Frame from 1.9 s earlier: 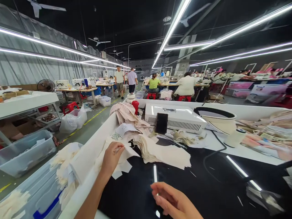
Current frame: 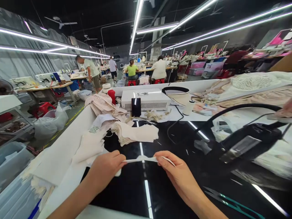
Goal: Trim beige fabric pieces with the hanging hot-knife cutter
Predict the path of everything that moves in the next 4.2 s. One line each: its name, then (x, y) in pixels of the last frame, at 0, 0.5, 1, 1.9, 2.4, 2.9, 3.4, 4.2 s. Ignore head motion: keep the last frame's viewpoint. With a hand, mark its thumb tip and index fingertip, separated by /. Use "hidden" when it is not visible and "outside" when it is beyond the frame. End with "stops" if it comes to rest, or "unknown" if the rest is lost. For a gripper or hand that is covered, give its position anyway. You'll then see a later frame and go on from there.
beige fabric piece: (137, 160) (139, 194) (128, 192) (123, 194) (123, 193) (124, 192) (123, 192) (121, 193)
black hot-knife cutter: (244, 146) (244, 146) (244, 146) (192, 142) (189, 142) (188, 143) (190, 141) (190, 142)
left hand: (123, 162)/(123, 167) (136, 185)/(139, 190) (151, 196)/(161, 201) (165, 199)/(166, 191) (163, 197)/(166, 191) (162, 195)/(165, 190) (160, 197)/(163, 191) (159, 198)/(163, 191)
right hand: (155, 156)/(155, 158) (164, 213)/(156, 206) (253, 184)/(251, 152) (181, 150)/(185, 142) (180, 152)/(181, 143) (177, 152)/(179, 143) (176, 152)/(176, 142) (174, 151)/(176, 142)

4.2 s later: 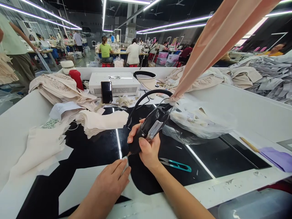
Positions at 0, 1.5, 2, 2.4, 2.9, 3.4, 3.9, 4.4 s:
beige fabric piece: (89, 184) hidden hidden hidden (89, 182) (88, 183) (84, 178) (88, 177)
black hot-knife cutter: (151, 127) hidden hidden hidden (147, 129) (146, 129) (157, 127) (174, 141)

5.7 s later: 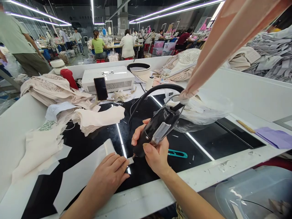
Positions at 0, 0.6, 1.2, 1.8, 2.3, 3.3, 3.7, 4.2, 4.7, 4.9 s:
beige fabric piece: (88, 170) (87, 171) (85, 171) (84, 170) (84, 171) (85, 171) (84, 171) (111, 159) (114, 173) (113, 174)
black hot-knife cutter: (157, 130) (161, 132) (160, 133) (152, 128) (143, 128) (148, 132) (157, 133) (162, 121) (153, 120) (150, 120)
left hand: (129, 171)/(129, 162) (128, 171)/(129, 162) (120, 162)/(124, 160) (117, 160)/(122, 163) (118, 161)/(122, 164) (119, 161)/(123, 163) (119, 161)/(123, 163) (110, 154)/(115, 156) (116, 158)/(120, 157) (123, 162)/(128, 153)
right hand: (143, 143)/(143, 125) (147, 145)/(148, 126) (144, 145)/(147, 127) (137, 140)/(141, 122) (128, 138)/(134, 125) (130, 145)/(133, 130) (141, 144)/(144, 126) (146, 128)/(151, 117) (135, 132)/(140, 128) (134, 134)/(139, 128)

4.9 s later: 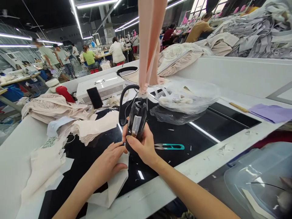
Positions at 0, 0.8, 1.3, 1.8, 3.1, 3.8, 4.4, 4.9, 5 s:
black hot-knife cutter: (136, 120) (132, 122) (134, 128) (137, 131) (145, 142) (120, 124) (120, 126) (123, 128) (122, 130)
left hand: (125, 165)/(128, 156) (122, 165)/(125, 159) (123, 167)/(127, 153) (121, 166)/(122, 156) (113, 165)/(120, 162) (113, 165)/(119, 161) (112, 165)/(119, 161) (112, 167)/(120, 163) (112, 167)/(120, 162)
right hand: (124, 135)/(129, 129) (122, 135)/(127, 130) (122, 145)/(125, 135) (123, 147)/(127, 138) (135, 158)/(132, 135) (110, 135)/(114, 122) (109, 137)/(113, 124) (112, 140)/(116, 125) (112, 142)/(116, 127)

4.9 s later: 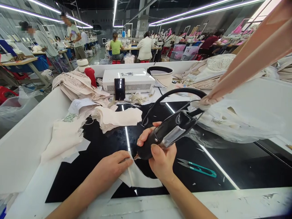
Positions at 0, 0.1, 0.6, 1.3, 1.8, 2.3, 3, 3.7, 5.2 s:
beige fabric piece: (126, 176) (127, 177) (129, 177) (132, 178) (132, 178) (118, 168) (116, 170) (115, 170) (122, 143)
black hot-knife cutter: (166, 134) (165, 135) (174, 138) (167, 140) (174, 144) (204, 165) (186, 155) (176, 150) (243, 114)
left hand: (124, 164)/(134, 163) (124, 164)/(134, 162) (130, 168)/(136, 165) (130, 173)/(136, 174) (131, 174)/(136, 173) (140, 183)/(142, 183) (135, 186)/(143, 183) (136, 186)/(144, 184) (122, 126)/(125, 122)
right hand: (151, 142)/(154, 126) (151, 145)/(153, 128) (160, 148)/(161, 130) (155, 150)/(157, 135) (163, 158)/(164, 139) (192, 183)/(191, 154) (174, 173)/(173, 157) (164, 165)/(164, 148) (131, 149)/(126, 150)

